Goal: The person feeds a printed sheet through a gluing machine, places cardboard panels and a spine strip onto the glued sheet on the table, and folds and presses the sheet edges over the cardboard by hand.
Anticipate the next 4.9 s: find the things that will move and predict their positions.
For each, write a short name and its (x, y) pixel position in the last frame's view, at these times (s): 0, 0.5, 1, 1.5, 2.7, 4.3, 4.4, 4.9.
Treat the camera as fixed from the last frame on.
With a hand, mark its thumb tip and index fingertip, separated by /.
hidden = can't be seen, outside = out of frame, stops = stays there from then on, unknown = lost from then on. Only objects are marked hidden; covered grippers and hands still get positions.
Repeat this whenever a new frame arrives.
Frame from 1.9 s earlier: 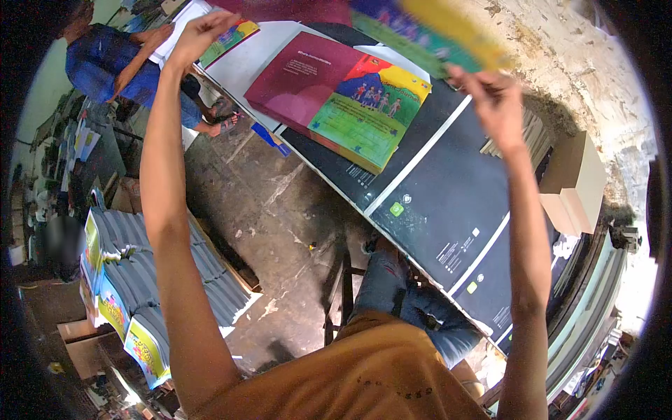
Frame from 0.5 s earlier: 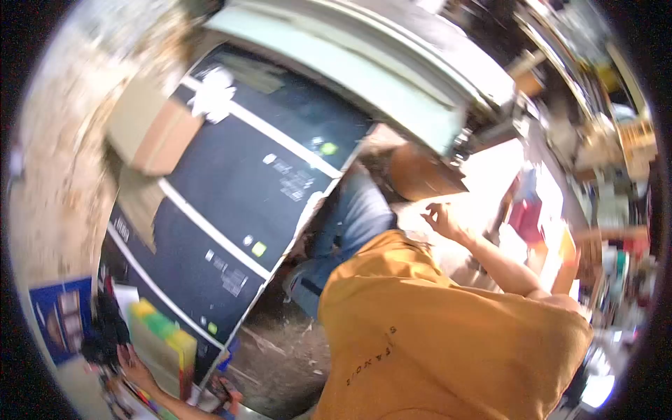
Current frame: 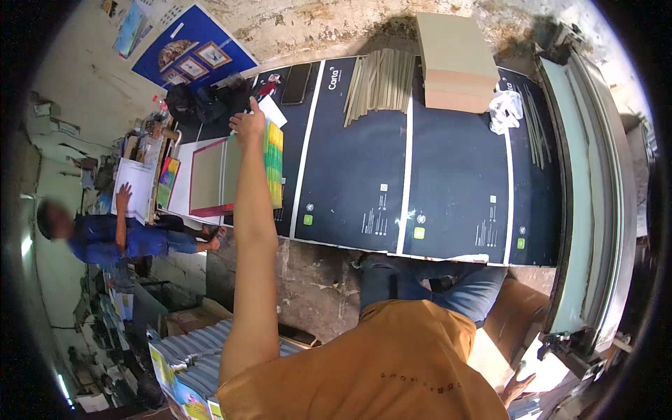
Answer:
printed cover sheet with white back: (544, 370) (544, 370) (544, 370) (548, 373) hidden hidden hidden (637, 219)
left hand: (250, 98)/(229, 115) (265, 120)/(242, 131) (245, 125)/(235, 132) (235, 143)/(224, 136) (205, 114)/(210, 96) (400, 109)/(403, 105) (408, 115)/(412, 110) (427, 139)/(430, 130)
right hand: (522, 367)/(537, 372) (520, 360)/(532, 362) (528, 361)/(527, 359) (528, 363)/(526, 365) (645, 255)/(646, 236) unknown

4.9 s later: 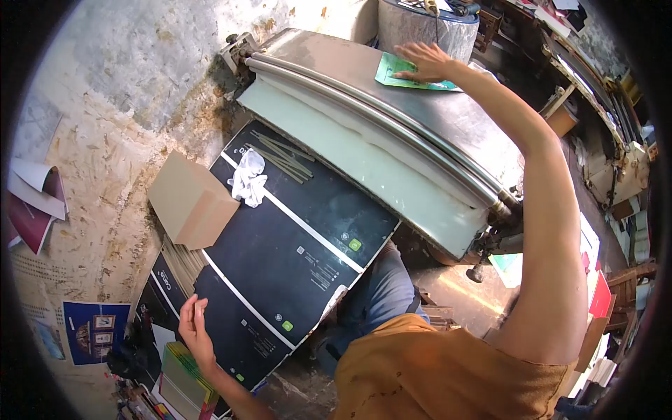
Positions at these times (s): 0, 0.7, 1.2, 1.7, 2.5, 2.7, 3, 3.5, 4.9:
printed cover sheet with white back: (420, 73) (422, 91) (427, 95) (404, 123) (214, 261) (253, 272) (270, 281) stops
grey cardboard panel: (175, 195) (175, 195) (175, 195) (175, 195) (175, 195) (175, 195) (175, 195) (175, 199) (246, 316)
left hand: (196, 308)/(195, 296) (358, 123)/(359, 128) (369, 126)/(373, 130) (332, 158)/(336, 169) (178, 355)/(173, 355) (238, 360)/(234, 359) (232, 346)/(219, 339) (177, 238)/(174, 232) (246, 345)/(238, 338)
right hand: (396, 77)/(396, 50) (398, 87)/(390, 73) (400, 85)/(390, 78) (381, 64)/(380, 60) (244, 215)/(238, 218) (310, 259)/(294, 256) (338, 278)/(316, 270) (338, 275)/(315, 259) (266, 316)/(265, 299)

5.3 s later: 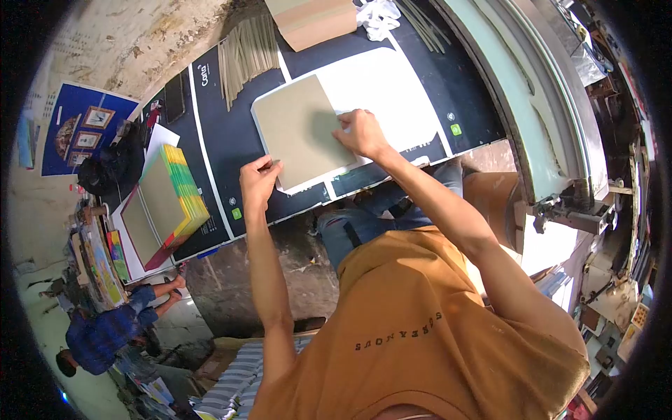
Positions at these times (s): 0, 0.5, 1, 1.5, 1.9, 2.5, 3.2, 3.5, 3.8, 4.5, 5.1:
left hand: (280, 165)/(270, 156) (282, 165)/(270, 157) (282, 165)/(270, 157) (280, 165)/(268, 158) (281, 165)/(270, 156) (281, 165)/(267, 157) (282, 145)/(258, 130) (328, 125)/(315, 106) stops
right hand: (337, 133)/(346, 131) (340, 133)/(337, 113) (342, 131)/(341, 109) (346, 129)/(342, 111) (347, 129)/(344, 113) (345, 128)/(346, 116) (344, 125)/(346, 103) (389, 145)/(384, 113) stops

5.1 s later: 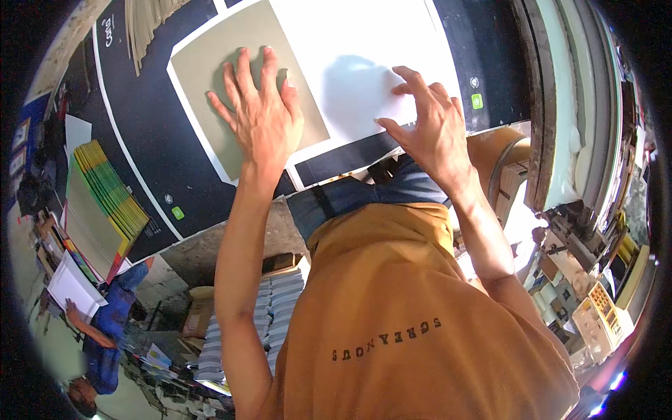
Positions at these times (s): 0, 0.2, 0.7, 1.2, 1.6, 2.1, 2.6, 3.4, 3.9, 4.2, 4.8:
left hand: (288, 84)/(271, 52) (287, 83)/(270, 51) (288, 81)/(269, 50) (288, 82)/(271, 46) (276, 71)/(246, 42) (278, 73)/(264, 38) (279, 71)/(262, 35) unknown
right hand: (389, 120)/(397, 70) (389, 120)/(399, 71) (388, 120)/(397, 71) (388, 121)/(397, 71) (364, 56)/outside (314, 33)/outside (314, 29)/outside (391, 106)/(388, 34) (393, 123)/(408, 52) (431, 159)/(464, 116) (447, 182)/(481, 143)

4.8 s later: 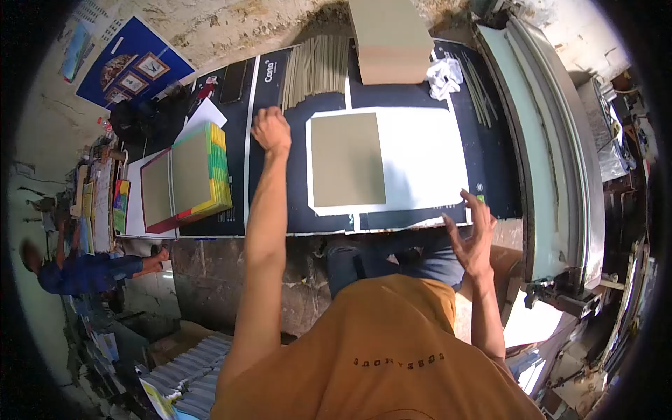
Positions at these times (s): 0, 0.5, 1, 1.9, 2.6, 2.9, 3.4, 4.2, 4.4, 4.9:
grey cardboard panel: (348, 160) (348, 160) (348, 160) (348, 160) (348, 160) (344, 161) (311, 155) (323, 202) (336, 180) (339, 171)
thin cardboard spine strip: hidden (333, 105) (360, 166) (335, 92) stops
left hand: (278, 112)/(277, 112) (303, 120)/(300, 117) (340, 142)/(340, 153) (382, 165)/(381, 157) (394, 170)/(388, 163) (389, 167)/(388, 162) (349, 156)/(345, 152) (331, 152)/(319, 122) (305, 188)/(300, 174) (312, 174)/(303, 166)
right hand: (448, 221)/(464, 192) (391, 160)/(405, 114) (382, 217)/(382, 209) (401, 148)/(402, 120) (407, 180)/(410, 145) (403, 182)/(407, 143) (400, 184)/(403, 143) (361, 213)/(360, 188) (373, 192)/(376, 172) (373, 169)/(380, 161)

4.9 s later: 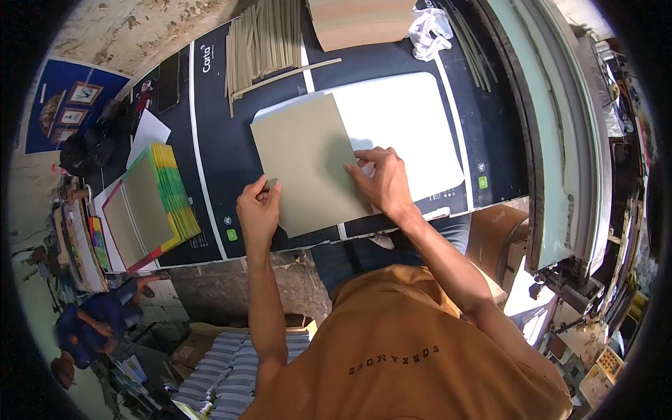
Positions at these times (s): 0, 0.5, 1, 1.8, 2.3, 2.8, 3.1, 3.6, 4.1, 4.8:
left hand: (277, 183)/(266, 173) (281, 177)/(267, 168) (280, 177)/(266, 168) (279, 177)/(266, 171) (279, 176)/(265, 170) (281, 175)/(266, 169) (282, 175)/(267, 169) (279, 177)/(268, 171) (332, 160)/(310, 138) (340, 151)/(324, 129)
right hand: (351, 167)/(359, 153) (352, 162)/(360, 152) (353, 160)/(362, 150) (351, 158)/(364, 146) (351, 157)/(364, 147) (351, 158)/(360, 148) (332, 173)/(326, 138) (321, 181)/(293, 137) (367, 170)/(363, 118) (414, 176)/(406, 118)

